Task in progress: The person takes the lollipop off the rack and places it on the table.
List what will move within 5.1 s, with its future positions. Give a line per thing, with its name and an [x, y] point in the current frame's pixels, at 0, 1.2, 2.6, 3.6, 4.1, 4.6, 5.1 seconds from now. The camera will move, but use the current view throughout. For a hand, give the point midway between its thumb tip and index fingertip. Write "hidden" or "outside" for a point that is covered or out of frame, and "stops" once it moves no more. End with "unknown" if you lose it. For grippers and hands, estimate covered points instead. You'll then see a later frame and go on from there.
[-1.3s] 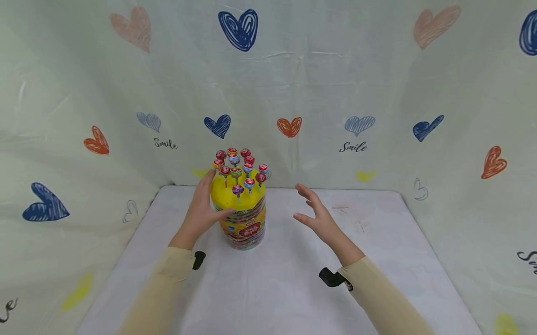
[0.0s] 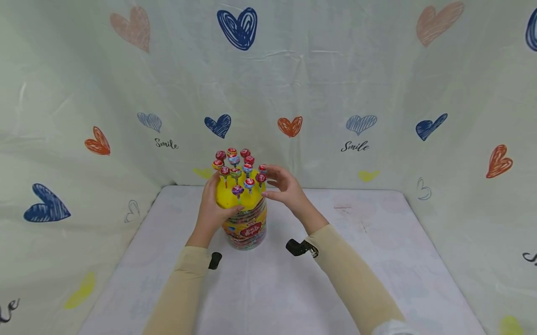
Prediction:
blue lollipop with green stick: [263, 169] [287, 174] [288, 217] [286, 223] stops
right hand: [260, 180] [284, 179] [284, 220] [282, 226] [281, 227] [281, 228] [287, 224]

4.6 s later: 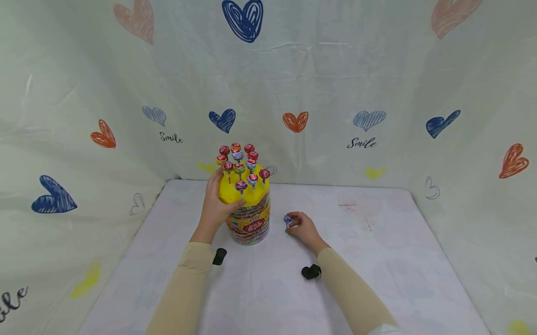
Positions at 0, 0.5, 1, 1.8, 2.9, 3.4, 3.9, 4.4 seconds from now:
dark red lollipop: [264, 175] [264, 175] [264, 175] [264, 175] [280, 173] [291, 186] [300, 197] [305, 210]
right hand: [284, 224] [290, 220] [279, 202] [262, 187] [275, 185] [288, 195] [297, 204] [302, 215]

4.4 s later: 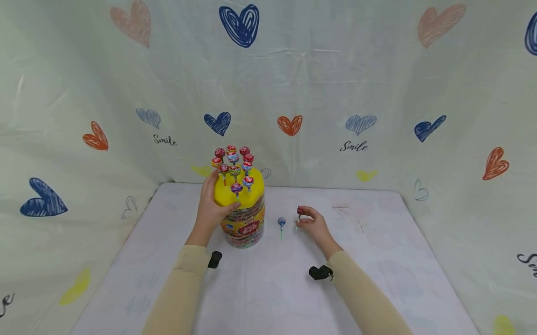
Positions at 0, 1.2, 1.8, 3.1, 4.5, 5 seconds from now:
dark red lollipop: [300, 212] [291, 221] stops
right hand: [296, 217] [288, 227] [283, 205] [243, 197] [243, 195] [245, 189]

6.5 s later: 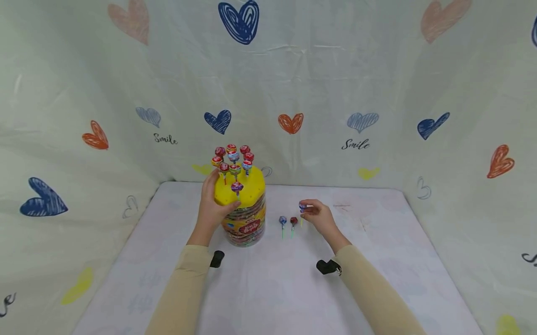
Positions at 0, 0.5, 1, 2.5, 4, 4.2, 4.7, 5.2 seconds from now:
blue and pink lollipop with yellow stick: [302, 207] [305, 221] [303, 222] hidden hidden hidden [302, 222] [302, 222]
purple lollipop: [237, 187] [237, 187] [237, 187] [237, 187] [254, 176] [269, 178] [298, 194] [314, 211]
right hand: [299, 210] [300, 225] [299, 226] [254, 201] [251, 192] [266, 191] [296, 203] [311, 217]

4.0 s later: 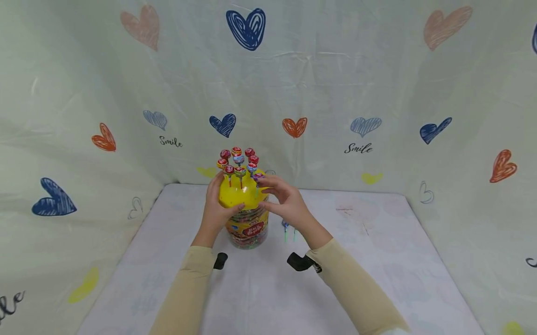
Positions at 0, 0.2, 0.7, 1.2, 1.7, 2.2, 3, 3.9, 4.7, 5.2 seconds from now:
purple lollipop: [258, 178] [273, 180] [302, 197] [317, 214] [319, 223] stops
light blue lollipop with yellow stick: [252, 167] [252, 167] [252, 167] [252, 167] [252, 167] [252, 167] [252, 167] [252, 167] [250, 169] [270, 167]
right hand: [256, 194] [271, 193] [299, 206] [314, 220] [316, 228] [312, 230] [310, 208] [252, 182] [246, 178] [267, 176]

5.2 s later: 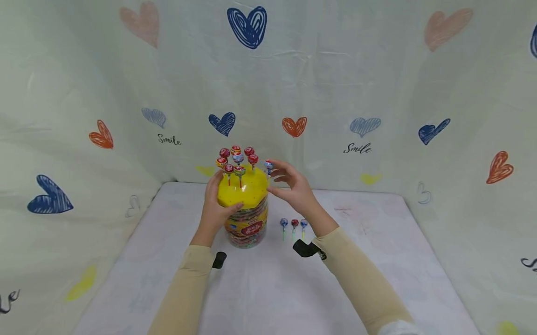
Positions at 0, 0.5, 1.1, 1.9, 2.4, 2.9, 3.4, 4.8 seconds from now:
light blue lollipop with yellow stick: [269, 167] [301, 187] [324, 209] [331, 225] stops
right hand: [267, 175] [299, 193] [323, 215] [330, 229] [330, 231] [329, 231] [329, 231] [261, 186]

